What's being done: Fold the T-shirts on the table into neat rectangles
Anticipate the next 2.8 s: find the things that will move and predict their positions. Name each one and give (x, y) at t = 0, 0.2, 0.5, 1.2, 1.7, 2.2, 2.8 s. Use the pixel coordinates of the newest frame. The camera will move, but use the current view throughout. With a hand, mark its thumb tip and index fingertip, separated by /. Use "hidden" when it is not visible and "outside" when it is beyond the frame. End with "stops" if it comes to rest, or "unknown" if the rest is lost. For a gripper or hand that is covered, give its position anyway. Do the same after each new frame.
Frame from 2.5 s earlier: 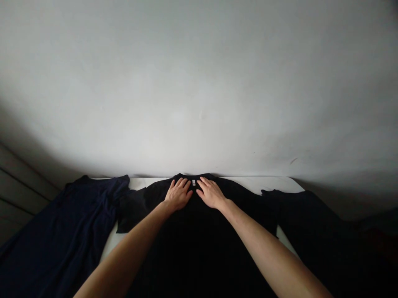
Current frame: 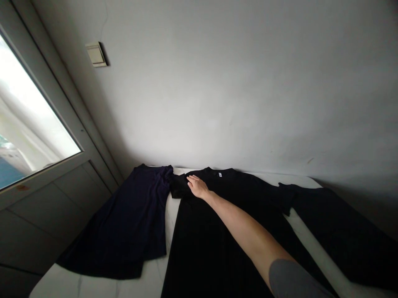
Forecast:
black T-shirt with white neck label: (224, 240) (225, 236) (219, 230) (221, 238) stops
right hand: (191, 181)/(188, 176) (203, 176)/(200, 171) (207, 175)/(201, 172) (207, 175)/(205, 169) (239, 181)/(241, 174) (234, 185)/(237, 177) (266, 241)/(270, 224)

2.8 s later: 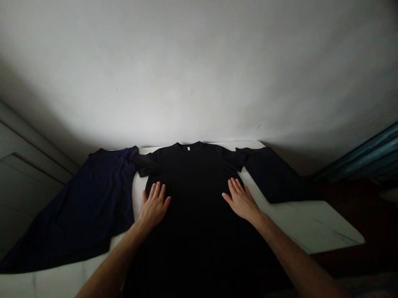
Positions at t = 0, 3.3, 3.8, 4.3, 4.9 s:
black T-shirt with white neck label: (194, 211) (194, 207) (195, 204) stops
left hand: (170, 198)/(166, 186) (225, 154)/(227, 151) (225, 152)/(226, 152) (223, 181)/(226, 172) (202, 207)/(203, 193)

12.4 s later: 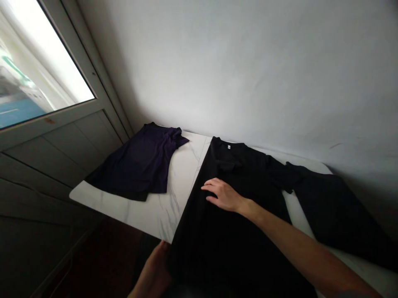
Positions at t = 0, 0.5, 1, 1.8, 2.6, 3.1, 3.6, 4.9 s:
black T-shirt with white neck label: (238, 209) (243, 212) (240, 217) (237, 205) (232, 181) stops
left hand: (168, 243)/(177, 247) (182, 263)/(183, 258) (170, 268)/(173, 252) (196, 236)/(202, 214) (211, 138)/(213, 136) (211, 139)/(212, 138) (213, 142)/(215, 142) (214, 141)/(210, 138)
right hand: (207, 197)/(201, 189) (187, 268)/(176, 263) (189, 274)/(181, 273) (209, 177)/(209, 167) (211, 156)/(214, 149) (211, 156)/(215, 149) (214, 154)/(216, 148) (233, 163)/(235, 159)

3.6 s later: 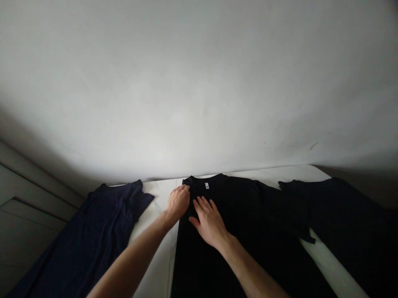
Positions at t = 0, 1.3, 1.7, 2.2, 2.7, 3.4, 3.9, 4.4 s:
black T-shirt with white neck label: (230, 244) (234, 245) (232, 248) (233, 247) (234, 254) outside outside outside
left hand: (187, 191)/(190, 189) (188, 187)/(183, 183) (182, 187)/(183, 181) (183, 185)/(181, 177) (192, 194)/(191, 184) outside/(181, 282) outside outside
right hand: (192, 214)/(193, 199) (221, 214)/(221, 205) (221, 214)/(220, 206) (220, 214)/(220, 205) (220, 213)/(220, 204) (210, 205)/(208, 195) outside/(182, 258) outside/(173, 275)

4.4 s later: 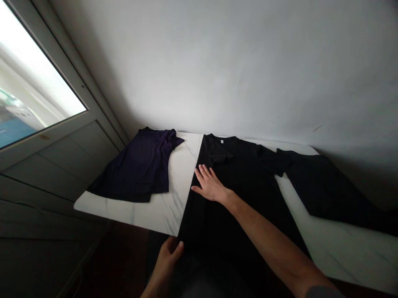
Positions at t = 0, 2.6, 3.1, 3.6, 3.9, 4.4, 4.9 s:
black T-shirt with white neck label: (236, 199) (224, 199) (216, 195) (218, 198) (214, 200) (216, 200) (217, 195)
left hand: (183, 240)/(183, 236) (259, 147)/(254, 146) (230, 140)/(227, 140) (225, 144)/(222, 144) (225, 146)/(222, 145) (226, 144)/(223, 144) (229, 145)/(226, 147)

